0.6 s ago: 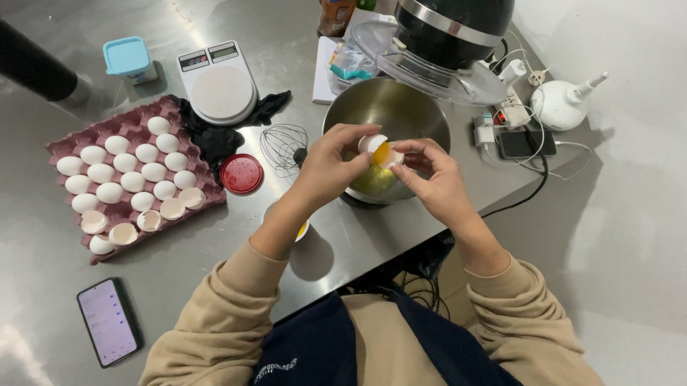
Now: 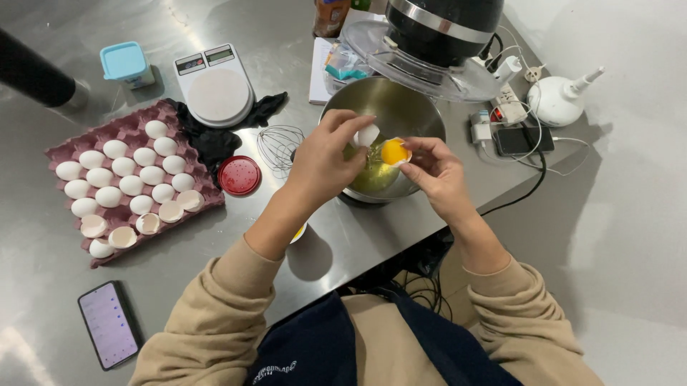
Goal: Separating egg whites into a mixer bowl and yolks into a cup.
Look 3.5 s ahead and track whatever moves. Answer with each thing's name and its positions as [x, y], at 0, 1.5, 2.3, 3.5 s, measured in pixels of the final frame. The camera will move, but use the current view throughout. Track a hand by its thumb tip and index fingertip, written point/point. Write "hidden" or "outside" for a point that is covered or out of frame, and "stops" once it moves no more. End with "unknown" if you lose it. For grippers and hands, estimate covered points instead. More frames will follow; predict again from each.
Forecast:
white eggshell half: [366, 135] [371, 164] [370, 161] [370, 158]
white eggshell half: [396, 152] [393, 161] [406, 159] [395, 173]
left hand: [363, 155]/[371, 120] [369, 177]/[381, 148] [368, 176]/[371, 144] [371, 171]/[372, 141]
right hand: [404, 166]/[406, 145] [404, 169]/[400, 149] [406, 169]/[395, 143] [393, 188]/[379, 150]

